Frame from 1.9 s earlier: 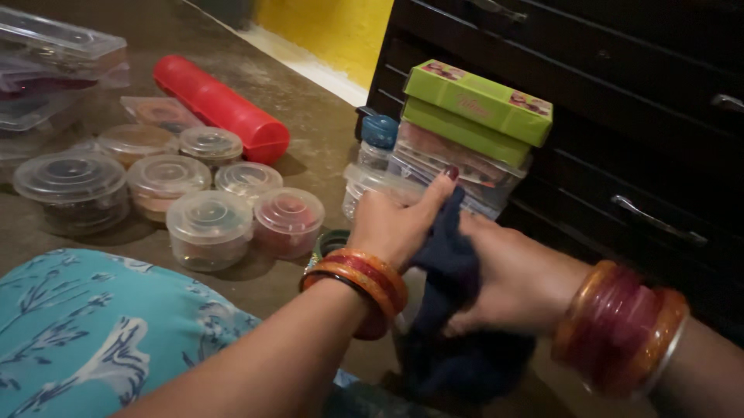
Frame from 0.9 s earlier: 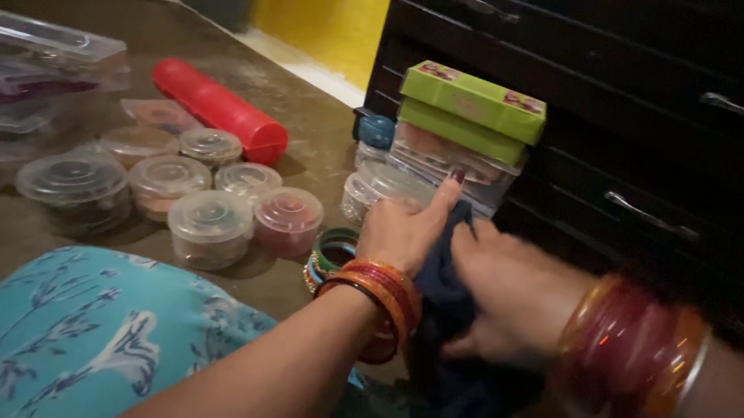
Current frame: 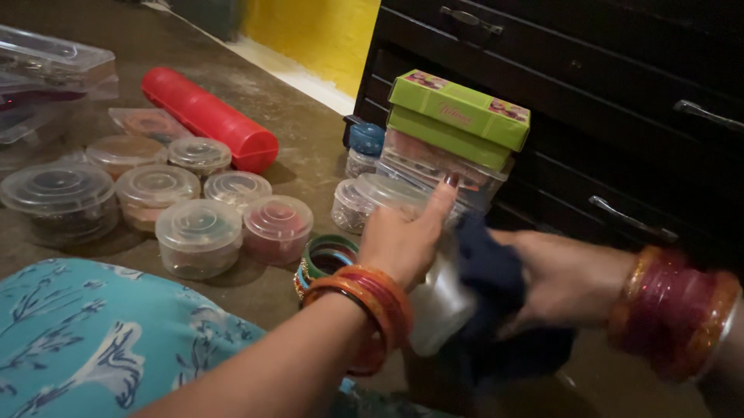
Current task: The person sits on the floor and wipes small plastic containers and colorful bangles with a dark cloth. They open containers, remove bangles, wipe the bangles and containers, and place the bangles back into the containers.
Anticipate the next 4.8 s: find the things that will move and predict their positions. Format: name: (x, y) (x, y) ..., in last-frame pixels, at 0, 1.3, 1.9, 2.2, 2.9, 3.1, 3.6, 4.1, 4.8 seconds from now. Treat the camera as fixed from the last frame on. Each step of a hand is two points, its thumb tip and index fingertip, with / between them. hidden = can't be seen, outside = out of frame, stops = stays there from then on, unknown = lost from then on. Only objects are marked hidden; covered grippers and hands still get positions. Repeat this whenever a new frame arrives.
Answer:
clear round plastic container with hinged lid: (439, 284) (448, 238) (451, 262) (449, 286) (471, 242) (459, 237) (442, 222) (440, 259) (459, 237)
dark navy cloth: (494, 302) (501, 300) (565, 256) (564, 285) (519, 312) (467, 324) (451, 308) (421, 332) (443, 319)
left hand: (448, 184)/(431, 244) (457, 192)/(454, 193) (467, 229)/(420, 178) (465, 252)/(443, 221) (457, 211)/(430, 208) (449, 197)/(448, 208) (410, 189)/(436, 204) (420, 213)/(413, 247) (431, 201)/(431, 221)
right hand: (487, 335)/(452, 267) (503, 309)/(491, 235) (616, 218)/(598, 220) (569, 230)/(578, 250) (532, 232)/(517, 231) (500, 239)/(487, 236) (449, 233)/(450, 216) (430, 339)/(420, 274) (458, 300)/(446, 266)

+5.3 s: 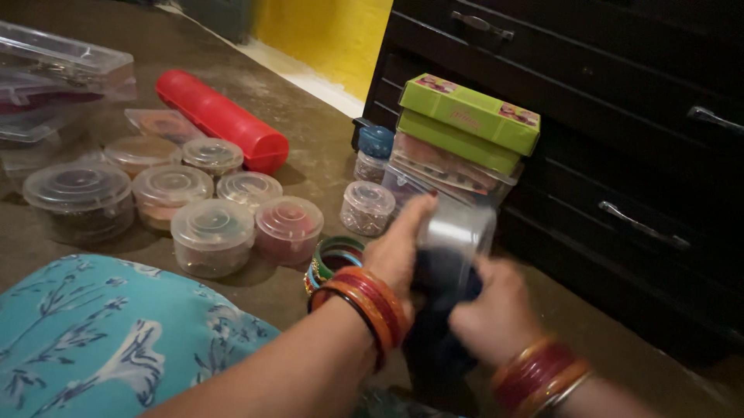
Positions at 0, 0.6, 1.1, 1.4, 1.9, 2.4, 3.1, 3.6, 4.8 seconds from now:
clear round plastic container with hinged lid: (453, 238) (474, 226) (402, 168) (423, 183) (465, 223) (448, 243) (444, 196) (438, 238) (433, 196)
dark navy cloth: (439, 319) (441, 333) (607, 213) (566, 267) (445, 324) (415, 356) (437, 336) (454, 357) (444, 321)
left hand: (433, 193)/(448, 217) (443, 189)/(451, 193) (365, 126)/(376, 134) (385, 135)/(395, 137) (426, 176)/(441, 189) (421, 193)/(426, 216) (397, 148)/(415, 154) (413, 179)/(420, 200) (407, 161)/(427, 170)
right hand: (458, 303)/(449, 260) (465, 292)/(457, 254) (614, 225)/(604, 223) (633, 207)/(620, 216) (453, 254)/(434, 242) (433, 264)/(425, 258) (444, 265)/(420, 204) (451, 270)/(437, 256) (441, 258)/(429, 224)

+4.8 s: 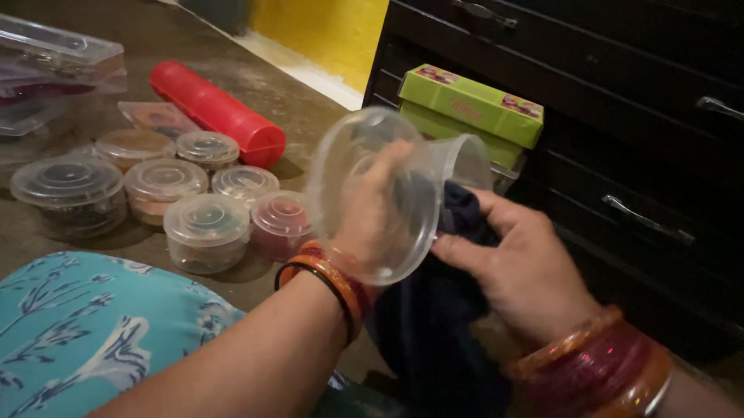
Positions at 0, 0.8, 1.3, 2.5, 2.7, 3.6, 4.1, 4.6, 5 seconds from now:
clear round plastic container with hinged lid: (424, 186) (441, 207) (450, 205) (440, 211) (446, 217) (428, 193) (437, 203) (392, 165) (381, 159)
dark navy cloth: (436, 313) (417, 346) (414, 346) (433, 347) (437, 351) (424, 338) (428, 334) (534, 260) (497, 271)
left hand: (397, 150)/(418, 159) (401, 154)/(430, 171) (413, 151)/(433, 163) (410, 165)/(424, 178) (416, 164)/(428, 174) (389, 148)/(423, 164) (397, 154)/(417, 169) (354, 121)/(369, 129) (336, 113)/(355, 122)
right hand: (432, 250)/(421, 215) (436, 280)/(423, 246) (455, 300)/(434, 240) (463, 292)/(403, 229) (443, 287)/(423, 215) (441, 264)/(396, 171) (431, 267)/(400, 227) (514, 224)/(481, 201) (538, 232)/(527, 224)

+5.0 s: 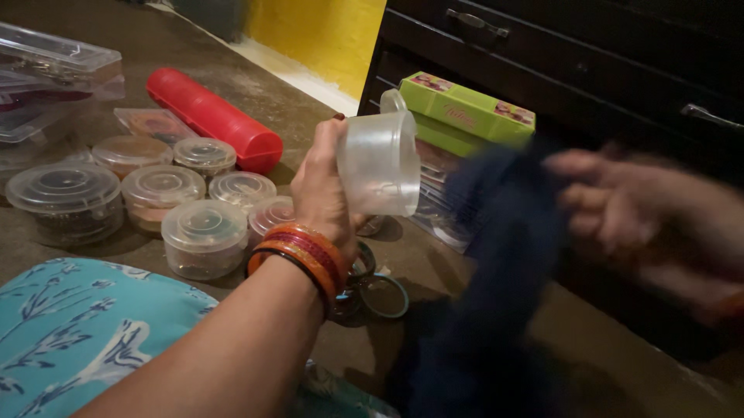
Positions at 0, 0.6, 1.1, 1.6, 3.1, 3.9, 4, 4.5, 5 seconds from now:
clear round plastic container with hinged lid: (379, 163) (377, 161) (379, 161) (402, 193) (440, 214) (438, 189) (433, 194) (437, 216) (441, 210)
dark navy cloth: (494, 273) (410, 356) (428, 360) (518, 292) (417, 331) (393, 325) (390, 329) (428, 353) (423, 345)
left hand: (335, 118)/(354, 127) (335, 116)/(354, 126) (334, 115)/(355, 128) (373, 146)/(386, 157) (405, 161)/(422, 179) (395, 145)/(414, 148) (388, 142)/(408, 146) (405, 157)/(418, 173) (405, 157)/(426, 161)
right hand: (534, 235)/(523, 226) (441, 308)/(451, 303) (440, 307)/(444, 320) (544, 189)/(514, 216) (414, 289)/(402, 224) (424, 243)/(405, 170) (414, 278)/(399, 181) (435, 303)/(406, 195) (429, 299)/(404, 227)

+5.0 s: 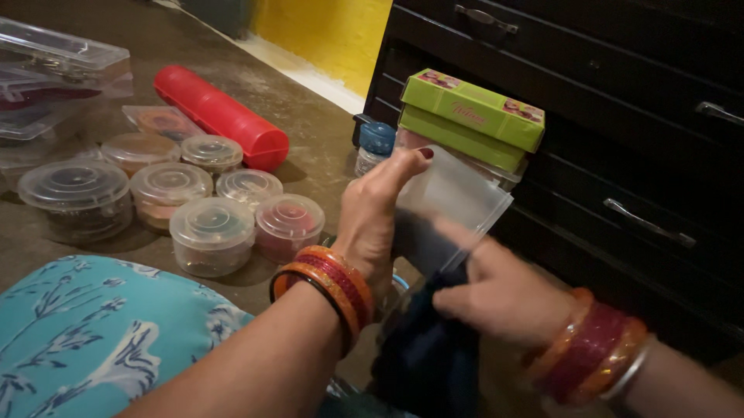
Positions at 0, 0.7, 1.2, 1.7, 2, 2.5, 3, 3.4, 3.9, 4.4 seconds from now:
clear round plastic container with hinged lid: (450, 211) (466, 232) (448, 208) (436, 222) (433, 228) (461, 241) (458, 220) (457, 230) (458, 259) (411, 210)
dark navy cloth: (430, 348) (461, 362) (451, 345) (449, 355) (447, 354) (474, 353) (480, 333) (437, 347) (412, 358) (498, 324)
left hand: (414, 157)/(435, 162) (441, 170)/(442, 189) (414, 166)/(438, 173) (413, 157)/(449, 189) (421, 176)/(425, 170) (444, 185)/(460, 177) (437, 166)/(458, 188) (444, 178)/(457, 211) (448, 202)/(462, 199) (412, 168)/(382, 155)
right hand: (437, 301)/(411, 228) (483, 301)/(420, 220) (465, 285)/(431, 216) (479, 298)/(448, 249) (465, 305)/(438, 266) (473, 247)/(434, 228) (501, 221)/(464, 215) (456, 330)/(449, 209) (421, 341)/(407, 290) (563, 306)/(543, 293)

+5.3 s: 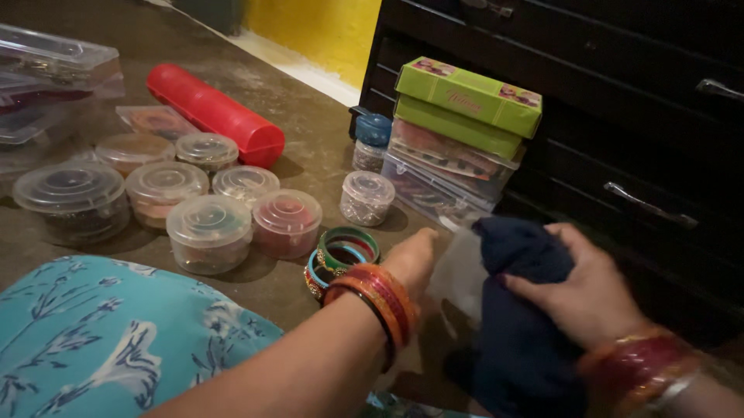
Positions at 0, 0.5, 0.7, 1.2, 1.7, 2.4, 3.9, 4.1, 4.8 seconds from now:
clear round plastic container with hinged lid: (463, 273) (466, 234) stops
dark navy cloth: (523, 319) (458, 298) (451, 298) (430, 362) stops
bunch of colorful bangles: (341, 260) (362, 249) (371, 244) (343, 232) (342, 245) (400, 294) (452, 281) (449, 281) (424, 282)
light blue bangle: (395, 285) (395, 285) (395, 285) (395, 285) (395, 285) hidden hidden hidden (410, 290)
left hand: (432, 229)/(431, 251) (395, 234)/(380, 219) (393, 270)/(372, 249) (374, 277)/(362, 261) (366, 286)/(357, 271) (411, 250)/(420, 277) (450, 287)/(416, 261) (437, 282)/(409, 265) (387, 270)/(373, 254)
right hand: (504, 276)/(522, 246) (446, 316)/(473, 245) (454, 323)/(459, 236) (466, 357)/(462, 287) (461, 366)/(464, 300) (436, 292)/(429, 237) (468, 278)/(475, 265) (462, 281)/(468, 266) (438, 291)/(459, 264)

